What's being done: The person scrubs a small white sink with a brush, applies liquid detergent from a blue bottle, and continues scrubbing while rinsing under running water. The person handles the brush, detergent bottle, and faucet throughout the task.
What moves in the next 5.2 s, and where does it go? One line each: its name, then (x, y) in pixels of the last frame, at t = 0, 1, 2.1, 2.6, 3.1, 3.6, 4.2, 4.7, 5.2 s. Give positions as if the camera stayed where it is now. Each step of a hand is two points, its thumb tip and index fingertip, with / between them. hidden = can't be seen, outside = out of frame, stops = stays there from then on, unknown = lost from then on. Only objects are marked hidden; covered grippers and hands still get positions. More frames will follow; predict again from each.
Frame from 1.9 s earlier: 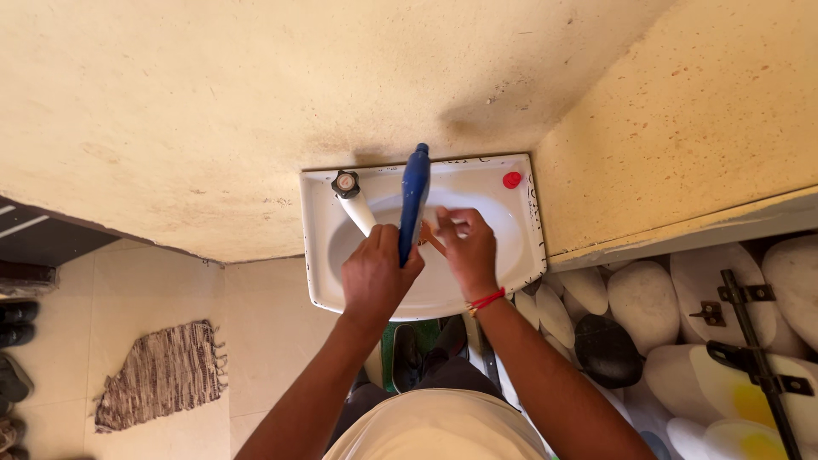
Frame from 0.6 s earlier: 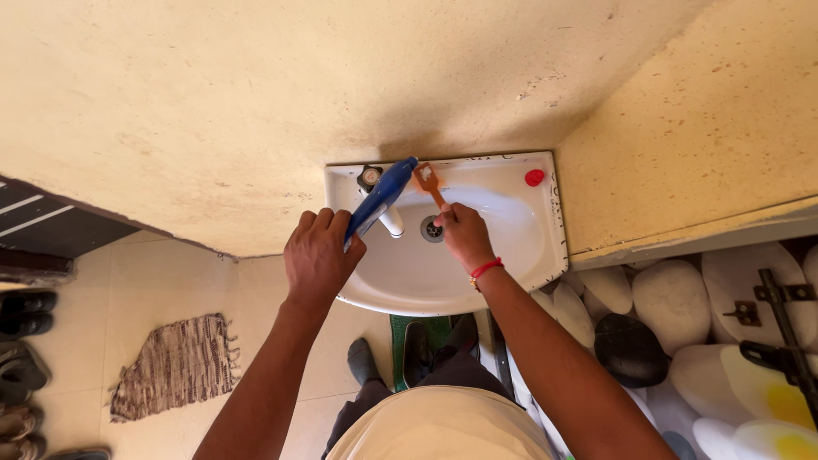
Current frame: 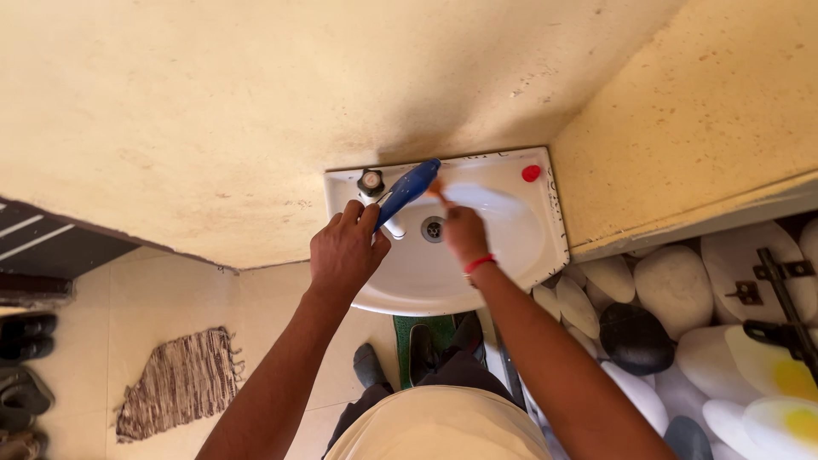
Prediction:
orange scrub brush: (438, 190) (448, 181) (436, 181) (476, 181) (411, 199) (510, 179) (512, 189) (416, 196) (476, 180)
right hand: (450, 203)/(447, 219) (462, 200)/(457, 214) (448, 200)/(445, 223) (488, 206)/(485, 222) (420, 215)/(419, 235) (517, 203)/(503, 220) (520, 211)/(507, 229) (430, 219)/(427, 229) (480, 206)/(476, 214)

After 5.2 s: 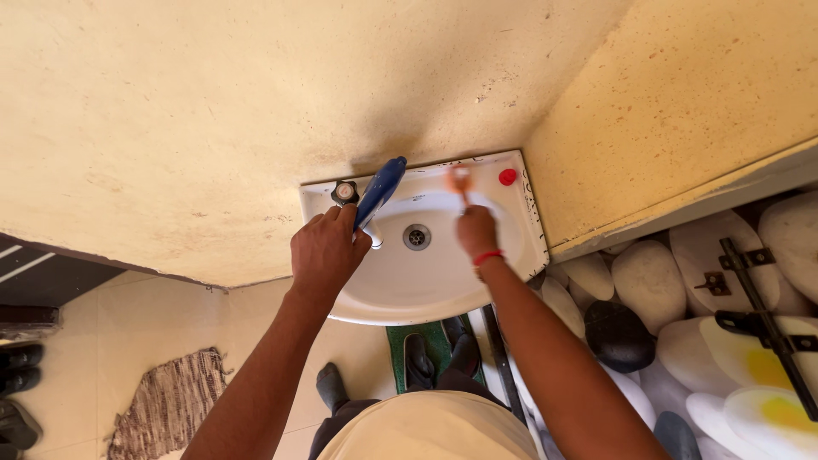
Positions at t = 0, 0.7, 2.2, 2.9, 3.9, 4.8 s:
orange scrub brush: (460, 181) (488, 181) (420, 182) (434, 181) (396, 191) (402, 200)
right hand: (465, 206)/(462, 215) (497, 202)/(488, 224) (433, 208)/(430, 219) (442, 205)/(440, 214) (408, 205)/(406, 225) (416, 215)/(415, 232)

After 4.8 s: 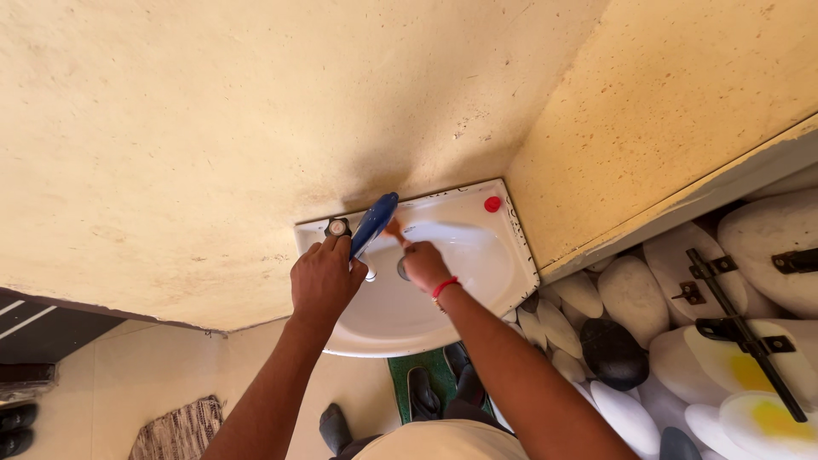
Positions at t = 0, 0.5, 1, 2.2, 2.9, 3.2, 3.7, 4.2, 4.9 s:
orange scrub brush: (395, 230) (462, 217) (427, 230) (469, 214) (471, 217) (390, 239) (479, 217) (384, 244) (426, 221)
right hand: (409, 244)/(409, 260) (472, 240)/(467, 261) (440, 252)/(438, 264) (475, 235)/(469, 251) (480, 239)/(475, 257) (400, 252)/(403, 266) (491, 238)/(486, 254) (395, 255)/(397, 274) (439, 244)/(435, 258)

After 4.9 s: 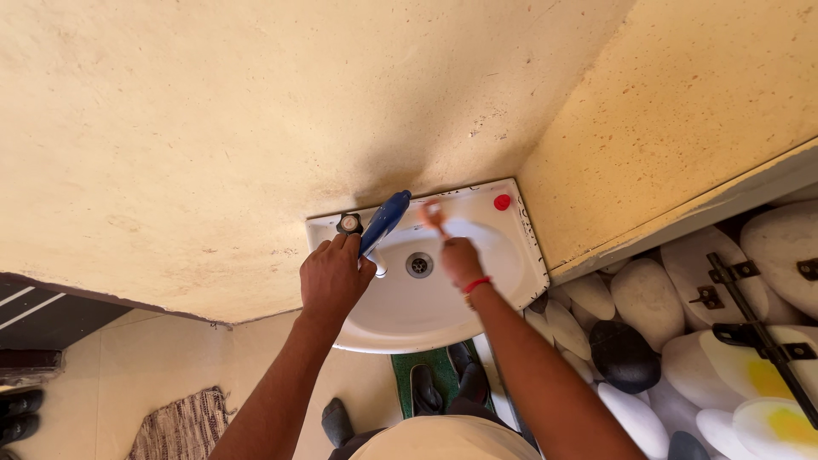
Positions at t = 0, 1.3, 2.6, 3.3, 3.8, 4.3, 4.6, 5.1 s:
orange scrub brush: (435, 216) (395, 234) (479, 206) (408, 221) (458, 205) (424, 213) (465, 200) (405, 213)
right hand: (447, 239)/(442, 252) (406, 247)/(406, 265) (490, 227)/(486, 242) (423, 240)/(421, 246) (470, 221)/(465, 243) (440, 226)/(439, 249) (478, 222)/(471, 238) (414, 230)/(415, 244)

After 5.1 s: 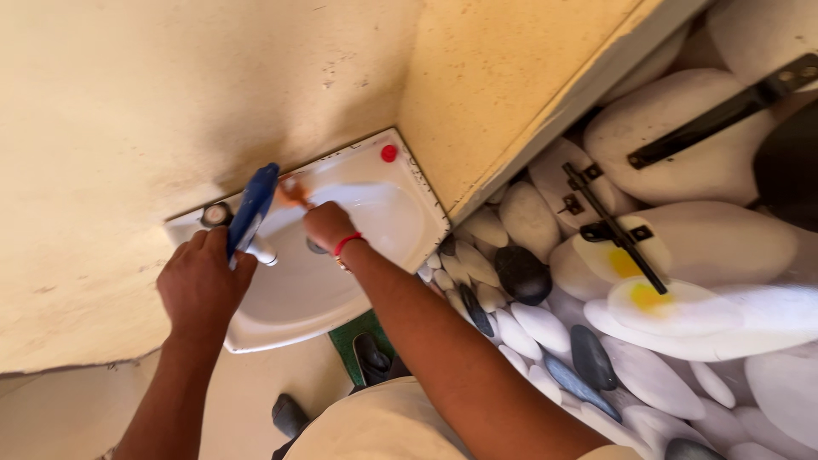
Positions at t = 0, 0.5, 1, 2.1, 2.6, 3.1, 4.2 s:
orange scrub brush: (297, 193) (347, 169) (295, 200) (312, 183) (357, 164) (302, 190) (346, 175)
right hand: (311, 209)/(316, 223) (364, 191)/(364, 200) (313, 208)/(320, 230) (333, 196)/(338, 214) (365, 184)/(364, 202) (329, 211)/(330, 219) (362, 199)/(363, 207)

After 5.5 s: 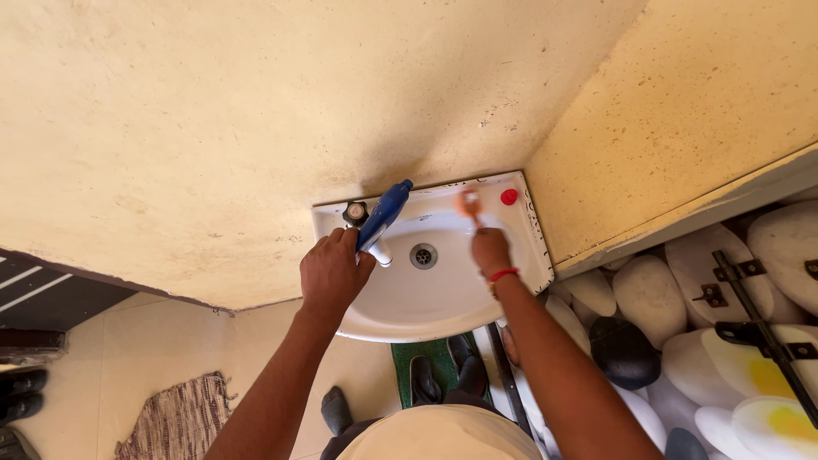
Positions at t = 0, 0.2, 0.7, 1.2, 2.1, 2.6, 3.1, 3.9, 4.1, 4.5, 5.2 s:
orange scrub brush: (472, 204) (404, 218) (482, 197) (397, 224) (395, 226) (486, 203) (400, 221) (503, 189) (495, 193) (489, 192) (458, 195)
red bottle cap: (509, 197) (509, 197) (509, 197) (509, 197) (509, 197) (509, 197) (509, 197) (518, 183) (513, 188) (518, 205) (518, 205)
right hand: (480, 229)/(473, 242) (414, 242)/(411, 247) (487, 221)/(482, 235) (411, 234)/(409, 254) (407, 237)/(409, 258) (495, 222)/(486, 242) (411, 232)/(414, 252) (511, 200)/(506, 221) (503, 207)/(498, 229) (497, 206)/(493, 227) (466, 219)/(463, 227)

